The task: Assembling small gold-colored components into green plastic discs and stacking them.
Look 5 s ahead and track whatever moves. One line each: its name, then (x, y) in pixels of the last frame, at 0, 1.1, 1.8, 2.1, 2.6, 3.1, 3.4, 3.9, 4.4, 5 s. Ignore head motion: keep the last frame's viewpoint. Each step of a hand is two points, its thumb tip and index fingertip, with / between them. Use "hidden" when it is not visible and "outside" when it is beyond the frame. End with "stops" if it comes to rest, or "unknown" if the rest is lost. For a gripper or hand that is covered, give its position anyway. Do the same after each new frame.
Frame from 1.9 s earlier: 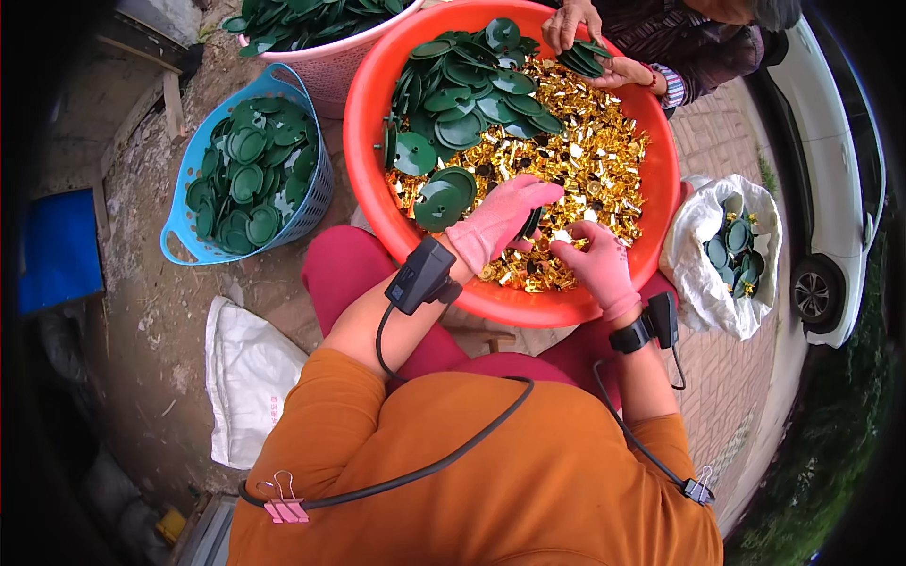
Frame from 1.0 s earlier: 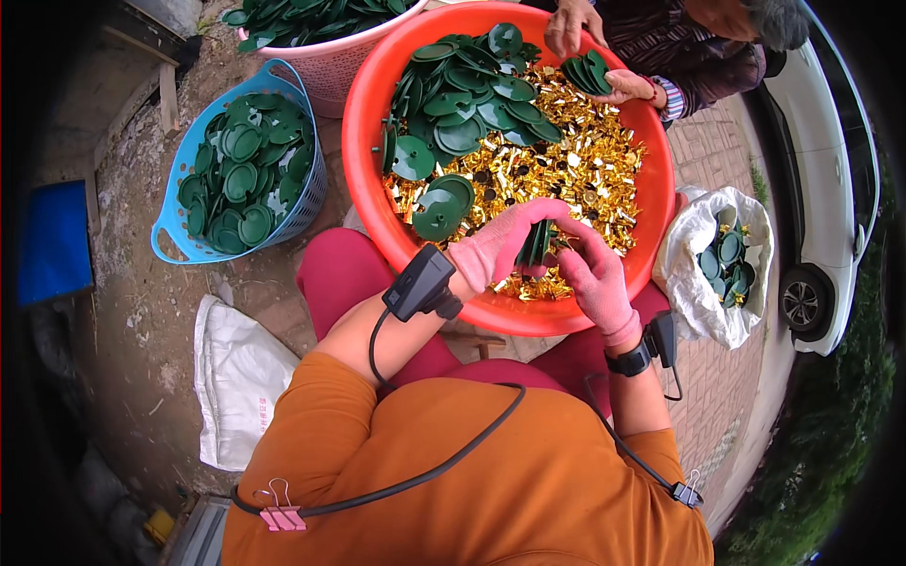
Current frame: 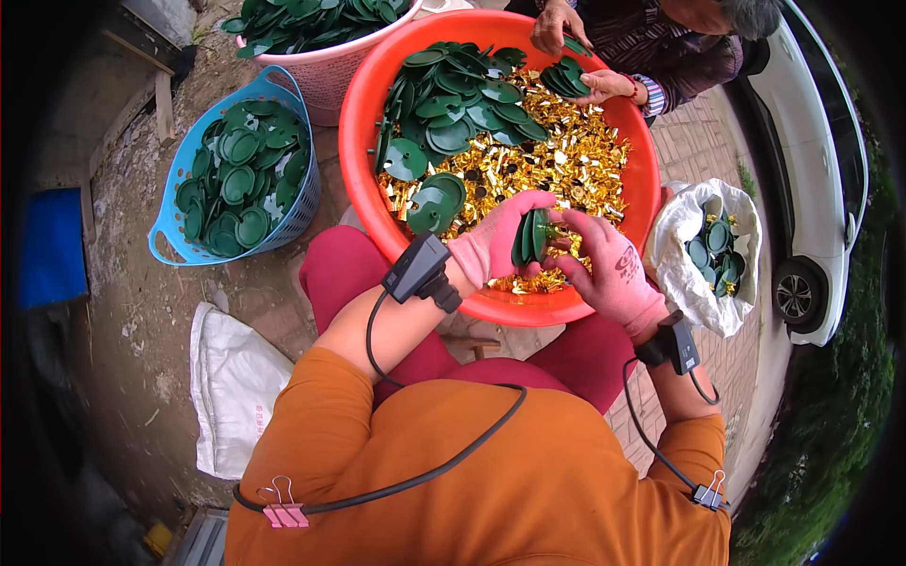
small stack of green plastic discs: (531, 236) (505, 223) (511, 225) (514, 232) (524, 200) (522, 238) (532, 244) (530, 208) (514, 234) (536, 206)
left hand: (544, 191)/(562, 222) (519, 173)/(533, 175) (534, 183)/(537, 187) (536, 191)/(536, 201) (549, 196)/(537, 180) (538, 201)/(553, 210) (540, 205)/(552, 209) (546, 210)/(548, 179) (530, 188)/(548, 216) (547, 212)/(541, 178)
right hand: (565, 254)/(568, 215) (572, 254)/(570, 243) (561, 255)/(569, 254) (567, 242)/(570, 243) (558, 237)/(564, 238) (554, 241)/(554, 241) (543, 236)/(546, 238) (548, 223)/(551, 228) (548, 251)/(541, 211) (531, 214)/(521, 223)

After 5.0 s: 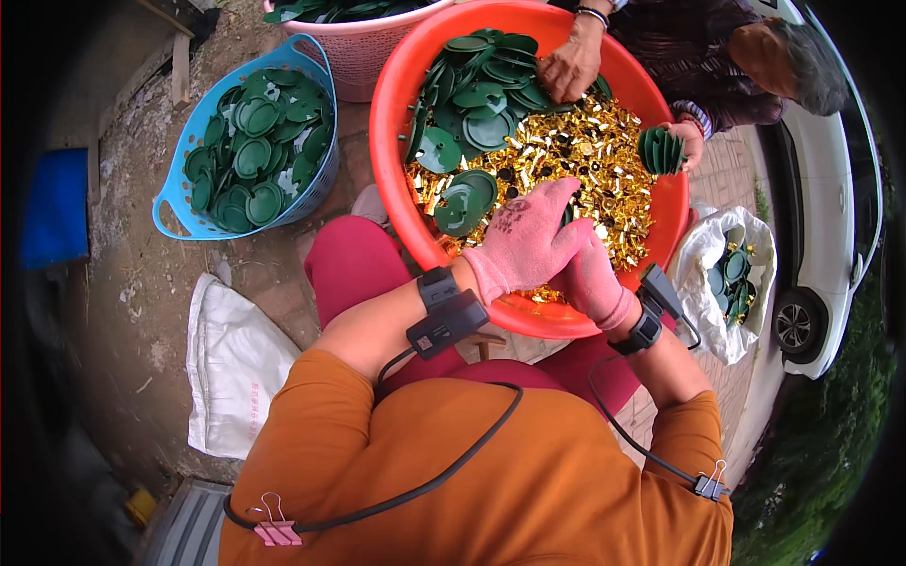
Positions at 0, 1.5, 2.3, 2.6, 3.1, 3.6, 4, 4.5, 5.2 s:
small stack of green plastic discs: (568, 215) (527, 223) (543, 233) (558, 233) (539, 231) (533, 235) (599, 246) hidden hidden
thick stack of green plastic discs: (661, 150) (661, 150) (661, 150) (661, 150) (661, 150) (661, 150) (661, 150) (716, 82) (661, 189)
left hand: (579, 223)/(575, 185) (547, 176)/(549, 186) (562, 194)/(566, 212) (568, 217)/(555, 220) (552, 186)/(567, 211) (541, 196)/(547, 216) (590, 225)/(582, 223) (572, 63)/(580, 86) (600, 160)/(610, 139)
right hand: (559, 220)/(547, 229) (550, 260)/(553, 261) (563, 242)/(564, 212) (551, 248)/(554, 224) (568, 242)/(575, 214) (544, 227)/(550, 229) (627, 237)/(620, 243) (648, 135)/(687, 99) (585, 208)/(628, 151)

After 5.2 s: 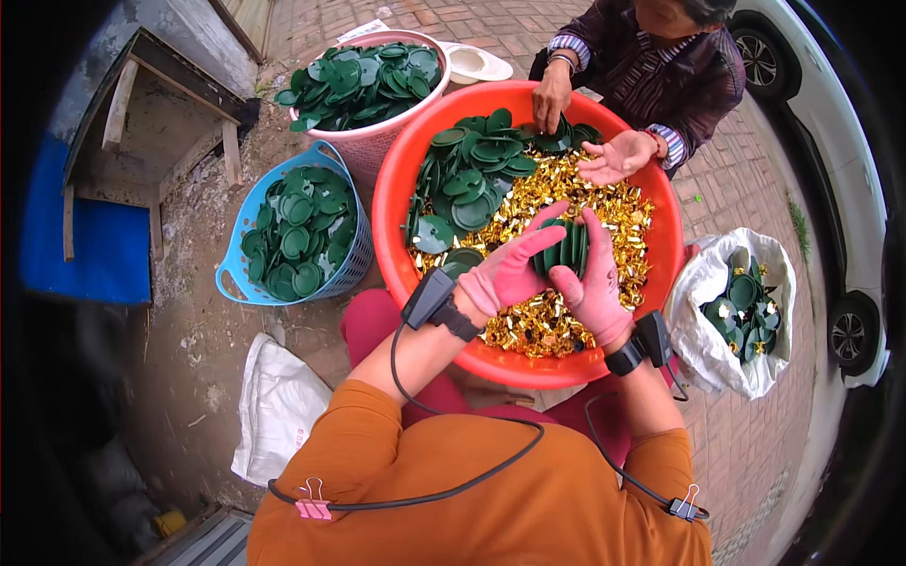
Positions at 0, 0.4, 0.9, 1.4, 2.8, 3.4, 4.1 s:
thick stack of green plastic discs: (562, 248) (513, 288) (496, 276) (489, 260) (453, 287) (455, 289) (515, 305)
left hand: (553, 227)/(571, 205) (522, 266)/(549, 250) (514, 264)/(552, 247) (456, 240)/(528, 219) (502, 263)/(530, 248) (530, 311)/(540, 263) (545, 333)/(550, 280)
right hand: (549, 272)/(589, 211) (516, 310)/(553, 245) (505, 306)/(539, 228) (557, 306)/(555, 284) (556, 295)/(550, 262) (541, 309)/(539, 291) (563, 313)/(549, 320)

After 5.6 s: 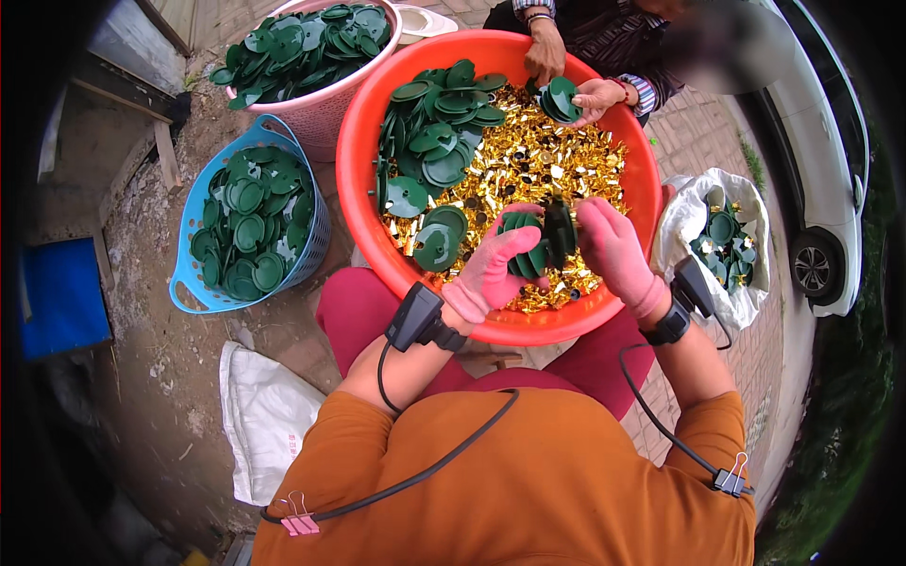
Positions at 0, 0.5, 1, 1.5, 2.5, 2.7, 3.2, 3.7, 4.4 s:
thick stack of green plastic discs: (531, 241) (524, 242) (513, 219) (505, 214) (508, 233) (504, 237) (507, 248) (506, 225) (492, 236)
left hand: (526, 228)/(539, 209) (520, 225)/(541, 202) (486, 210)/(516, 179) (493, 206)/(497, 180) (510, 218)/(515, 197) (507, 216)/(521, 200) (509, 222)/(531, 210) (528, 241)/(516, 209) (508, 231)/(501, 206)
right hand: (586, 209)/(584, 224) (554, 263)/(551, 222) (591, 203)/(580, 183) (544, 254)/(539, 241) (544, 247)/(540, 211) (542, 245)/(539, 215) (551, 265)/(542, 229) (537, 222)/(539, 240) (513, 241)/(523, 246)

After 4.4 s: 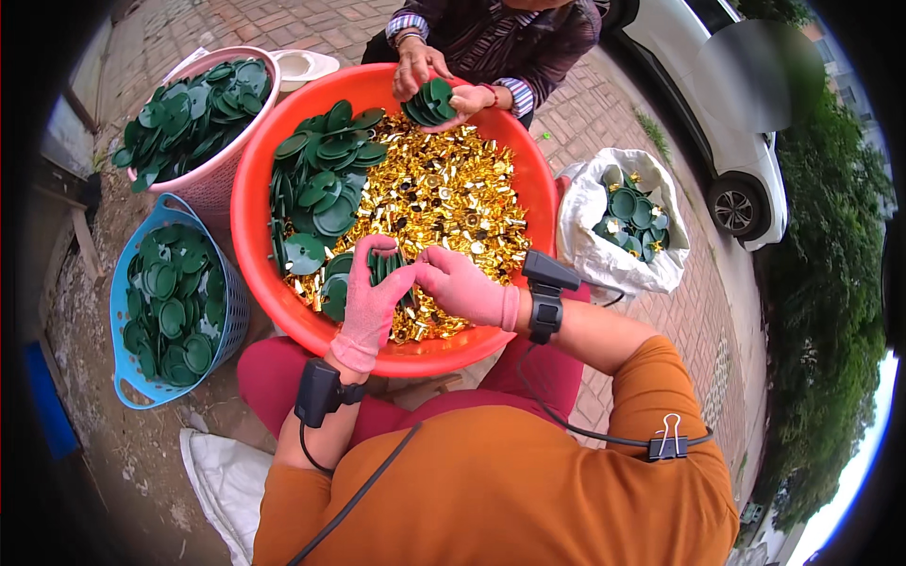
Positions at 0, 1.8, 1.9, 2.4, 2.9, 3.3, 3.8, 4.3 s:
thick stack of green plastic discs: (389, 275) (419, 288) (417, 290) (418, 293) (426, 293) (432, 278) (425, 299) (411, 281)
left hand: (403, 266)/(393, 244) (411, 250)/(426, 250) (411, 249)/(423, 254) (410, 251)/(423, 249) (431, 265)/(434, 267) (450, 286)/(437, 258) (417, 257)/(441, 267) (407, 249)/(414, 250)
right hand: (411, 274)/(423, 276) (451, 295)/(438, 269) (451, 294)/(436, 272) (456, 287)/(443, 266) (453, 307)/(448, 284) (448, 293)/(467, 305) (456, 303)/(431, 265) (423, 281)/(424, 277)

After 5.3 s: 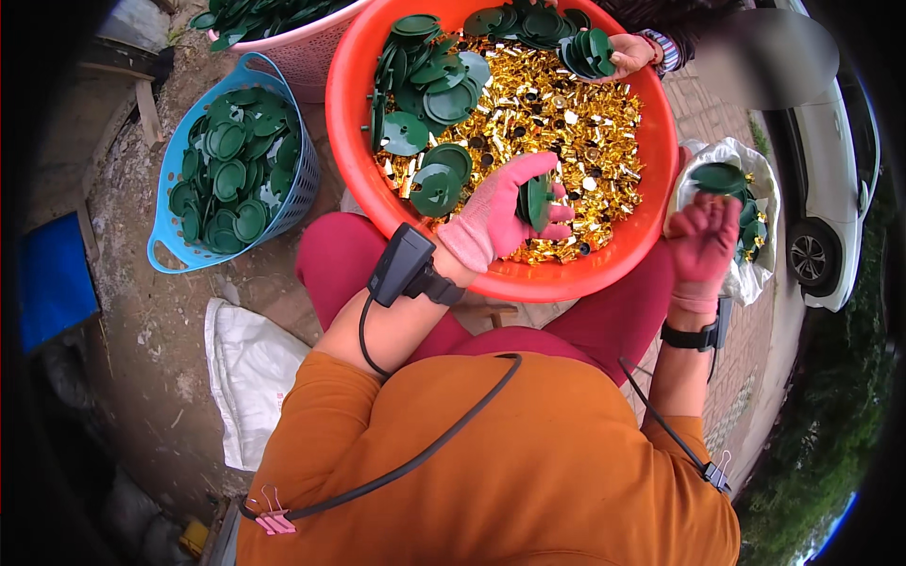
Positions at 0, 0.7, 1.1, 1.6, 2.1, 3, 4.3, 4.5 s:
thick stack of green plastic discs: (534, 202) (528, 199) (521, 197) (527, 197) (529, 168) (523, 171) (544, 188) (542, 186)
green disc with gold insert: (718, 177) (744, 159) stops
left hand: (541, 159)/(556, 167) (533, 157)/(545, 159) (529, 149)/(540, 159) (531, 151)/(545, 165) (550, 173)/(532, 152) (548, 147)/(539, 148) (568, 198)/(555, 183) (560, 182)/(557, 183)
right hand: (712, 201)/(696, 180) (588, 217)/(583, 207) (552, 202)/(548, 170) (549, 210)/(546, 176) (550, 191)/(537, 209) (556, 167)/(555, 189) (561, 205)/(559, 171) (560, 217)/(547, 175)

